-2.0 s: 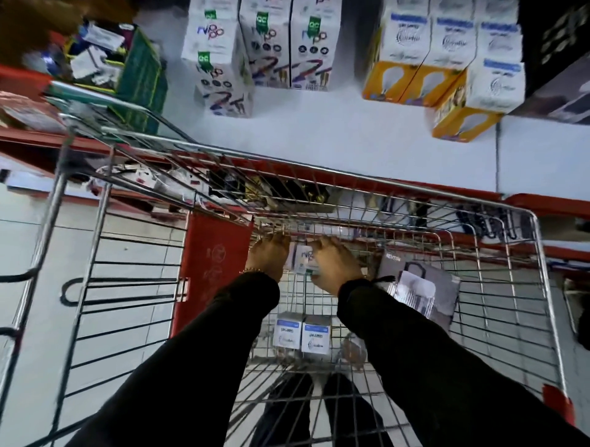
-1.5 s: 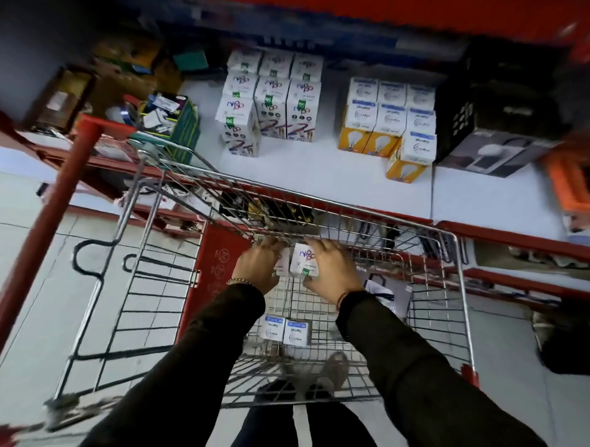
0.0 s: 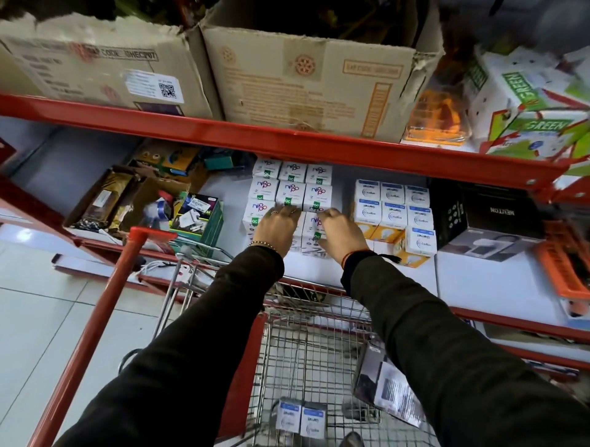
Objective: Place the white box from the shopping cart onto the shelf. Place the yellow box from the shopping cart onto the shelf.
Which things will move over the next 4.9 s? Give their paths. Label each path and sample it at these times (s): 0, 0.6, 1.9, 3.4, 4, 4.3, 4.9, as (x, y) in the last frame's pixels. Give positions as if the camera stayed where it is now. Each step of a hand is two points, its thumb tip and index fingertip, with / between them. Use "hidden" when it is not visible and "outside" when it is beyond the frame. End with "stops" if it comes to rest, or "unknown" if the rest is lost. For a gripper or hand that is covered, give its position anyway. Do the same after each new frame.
yellow bulb box with white and blue top: (289, 417) (289, 417) (303, 391) (371, 244) (367, 244) (369, 243) (363, 237)
yellow bulb box with white and blue top: (313, 422) (313, 422) (328, 395) (393, 250) (386, 247) stops
left hand: (283, 228)/(297, 207) (293, 282)/(305, 259) (296, 397)/(302, 368) (361, 249)/(372, 230) (358, 249)/(367, 229) (359, 244)/(369, 226) (368, 260)/(379, 231)
right hand: (326, 240)/(321, 217) (327, 276)/(326, 255) (327, 412)/(331, 381) (389, 262)/(397, 230) (391, 254)/(392, 227) (393, 254)/(393, 227) (405, 268)/(411, 246)

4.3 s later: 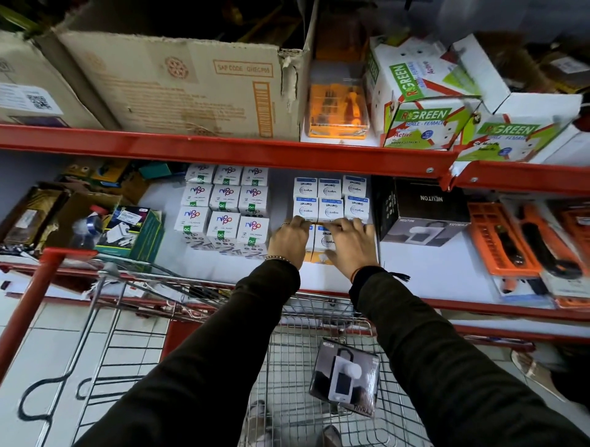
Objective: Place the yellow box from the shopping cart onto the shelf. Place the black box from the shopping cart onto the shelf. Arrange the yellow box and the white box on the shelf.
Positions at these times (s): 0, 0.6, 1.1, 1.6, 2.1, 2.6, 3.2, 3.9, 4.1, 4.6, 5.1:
yellow bulb box with white and blue top: (308, 241) (300, 235) (298, 239) (298, 239) (298, 239) (298, 239) (298, 239) (298, 239) (298, 239) (298, 239) (294, 235)
black Neuton box: (345, 377) (345, 377) (338, 375) (343, 374) (359, 362) (442, 295) (433, 254) (436, 255) stops
left hand: (295, 243)/(304, 224) (303, 259)/(311, 228) (322, 351)/(328, 326) (318, 368)/(315, 369) (328, 366)/(313, 354) (408, 328)/(398, 286) (397, 287)/(394, 252) (414, 266)/(398, 250) (409, 267)/(394, 252) (329, 256)/(330, 219) (325, 241)/(334, 217)
right hand: (328, 250)/(327, 223) (337, 263)/(342, 241) (350, 364)/(358, 338) (366, 387)/(371, 389) (393, 384)/(404, 370) (482, 340)/(501, 313) (469, 295)/(478, 266) (473, 270)/(464, 267) (486, 270)/(489, 263) (357, 246)/(368, 224) (359, 243)/(359, 217)

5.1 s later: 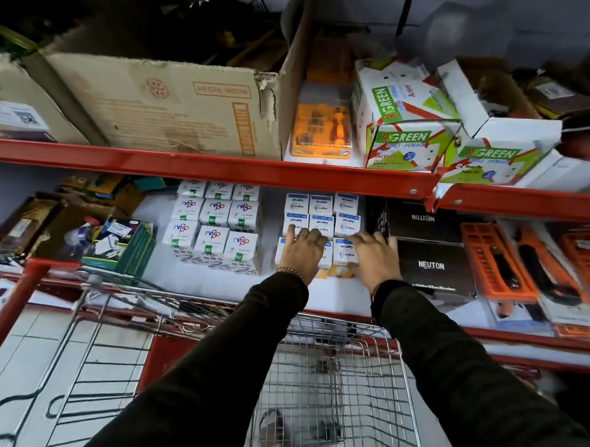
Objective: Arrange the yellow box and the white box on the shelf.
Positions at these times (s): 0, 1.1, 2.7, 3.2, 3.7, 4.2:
left hand: (313, 258)/(323, 234) (284, 253)/(294, 246) (276, 256)/(290, 268) (230, 280)/(244, 286) (187, 243)/(212, 253) (195, 239)/(214, 255)
right hand: (348, 262)/(349, 235) (364, 263)/(350, 260) (370, 202)/(368, 197) (309, 285)/(302, 282) (261, 247)/(256, 252) (259, 240)/(262, 242)

